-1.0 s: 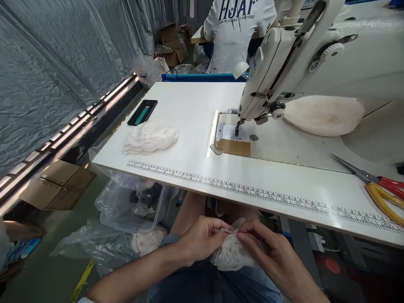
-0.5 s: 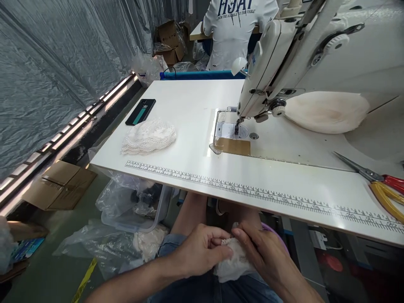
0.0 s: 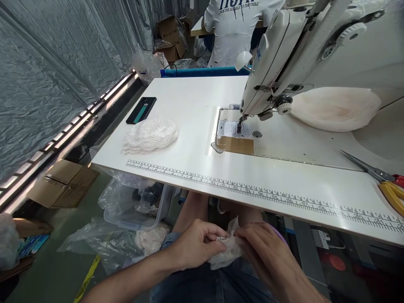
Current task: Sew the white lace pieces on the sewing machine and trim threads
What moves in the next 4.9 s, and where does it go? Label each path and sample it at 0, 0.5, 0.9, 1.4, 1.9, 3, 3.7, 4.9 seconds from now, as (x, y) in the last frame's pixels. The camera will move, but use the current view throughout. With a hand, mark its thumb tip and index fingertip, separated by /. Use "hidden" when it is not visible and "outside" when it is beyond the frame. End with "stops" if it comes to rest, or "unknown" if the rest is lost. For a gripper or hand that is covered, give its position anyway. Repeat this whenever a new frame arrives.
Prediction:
white lace piece: (229, 249) (226, 260) (223, 261) (231, 260) (225, 256) (233, 259) (232, 262) (227, 256)
white lace piece: (221, 252) (218, 264) (215, 262) (223, 260) (217, 256) (223, 258) (222, 261) (218, 253)
left hand: (230, 249)/(236, 246) (223, 268)/(234, 256) (214, 266)/(225, 257) (228, 268)/(228, 262) (221, 261)/(221, 259) (218, 265)/(216, 260) (222, 265)/(220, 261) (221, 270)/(221, 248)
right hand: (239, 240)/(233, 241) (239, 235)/(232, 243) (234, 266)/(223, 246) (234, 264)/(237, 269) (228, 258)/(234, 268) (239, 274)/(246, 276) (240, 276)/(240, 279) (230, 261)/(240, 270)

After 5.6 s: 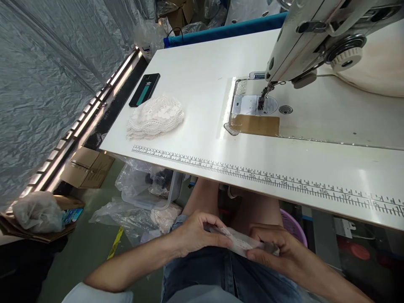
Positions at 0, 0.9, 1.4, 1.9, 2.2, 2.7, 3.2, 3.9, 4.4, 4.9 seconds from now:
white lace piece: (243, 244) (240, 244) (248, 253) (248, 252) (249, 249) (246, 247) stops
white lace piece: (234, 240) (230, 241) (239, 251) (239, 250) (238, 246) (235, 244) (236, 243) (237, 244) stops
left hand: (239, 246)/(230, 239) (242, 257)/(236, 244) (247, 256)/(238, 251) (247, 252)/(239, 247) (244, 246)/(234, 243) (237, 245)/(226, 239) (239, 247)/(233, 240) (247, 244)/(238, 244) (249, 246)/(239, 247) (247, 248)/(239, 245)
right hand: (244, 252)/(262, 262) (241, 253)/(249, 261) (255, 256)/(256, 265) (252, 250)/(264, 266) (255, 265)/(252, 257) (252, 258)/(251, 256) (253, 259)/(255, 258) (250, 258)/(251, 259) (248, 256)/(255, 260) (249, 252)/(258, 260)

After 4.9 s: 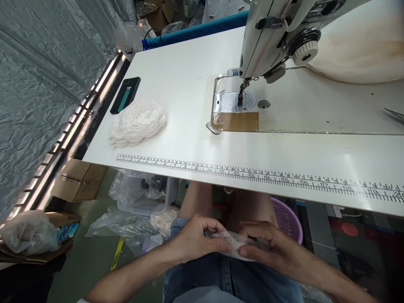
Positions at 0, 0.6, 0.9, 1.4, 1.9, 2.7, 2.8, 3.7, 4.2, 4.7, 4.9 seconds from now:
left hand: (237, 246)/(230, 245) (240, 245)/(235, 245) (240, 248)/(237, 251) (241, 245)/(236, 246) (241, 245)/(232, 247) (243, 247)/(236, 247) (242, 247)/(236, 247) (237, 241)/(232, 247) (238, 243)/(234, 247) (237, 242)/(232, 245) (237, 243)/(229, 245)
right hand: (239, 251)/(249, 257) (240, 246)/(253, 255) (241, 254)/(251, 258) (238, 243)/(250, 252) (243, 248)/(254, 257) (243, 256)/(252, 260) (243, 255)/(250, 260) (244, 252)/(252, 259) (245, 250)/(256, 259) (245, 249)/(253, 257) (249, 243)/(258, 256)

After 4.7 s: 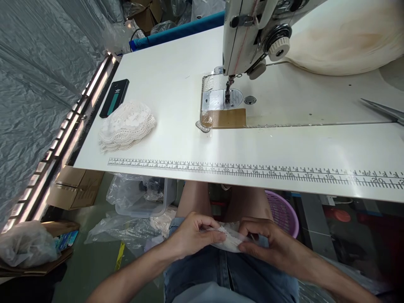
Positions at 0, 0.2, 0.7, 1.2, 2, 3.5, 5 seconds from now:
white lace piece: (232, 237) (233, 241) (229, 240) (228, 240) (226, 244) (243, 220) (240, 241)
white lace piece: (225, 237) (225, 240) (220, 238) (217, 239) (216, 244) (160, 161) (161, 133)
left hand: (230, 237)/(226, 240) (230, 238)/(224, 240) (224, 234)/(217, 235) (216, 237)/(213, 232) (225, 241)/(224, 238) (161, 114)/(162, 125) (246, 239)/(238, 241)
right hand: (238, 243)/(246, 251) (241, 237)/(251, 249) (239, 249)/(242, 247) (238, 236)/(240, 247) (233, 253)/(238, 251) (271, 213)/(276, 227) (250, 237)/(252, 241)

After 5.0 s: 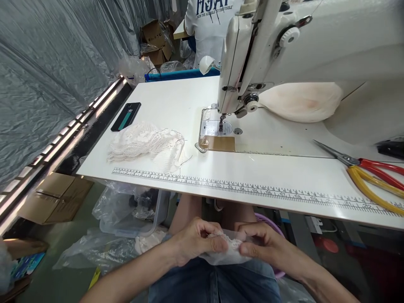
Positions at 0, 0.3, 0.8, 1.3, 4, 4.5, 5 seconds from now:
white lace piece: (229, 250) (226, 232) (223, 236) (223, 235) hidden (257, 240) (230, 233)
left hand: (233, 245)/(227, 251) (232, 235)/(226, 243) (233, 233)/(226, 243) (239, 234)/(227, 245) unknown
right hand: (237, 246)/(239, 252) (246, 238)/(239, 234) (242, 234)/(238, 241) (237, 237)/(230, 238) unknown

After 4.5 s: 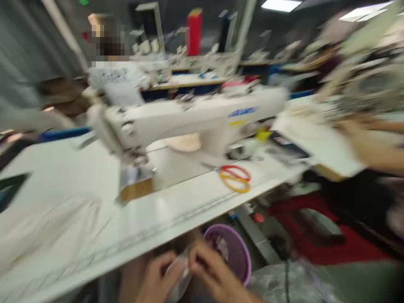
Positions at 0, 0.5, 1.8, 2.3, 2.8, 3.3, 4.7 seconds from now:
white lace piece: (179, 276) (159, 289) outside (166, 281) outside (168, 288) (164, 293)
left hand: (187, 258)/(183, 274) (167, 276)/(162, 295) (173, 285)/(172, 298) (170, 278)/(168, 289) (170, 283)/(166, 300) (167, 281)/(165, 294) outside/(169, 301)
right hand: (190, 265)/(189, 267) (169, 274)/(177, 283) outside (214, 278)/(214, 279) (179, 287)/(185, 296) (200, 278)/(201, 294) (179, 288)/(174, 290)

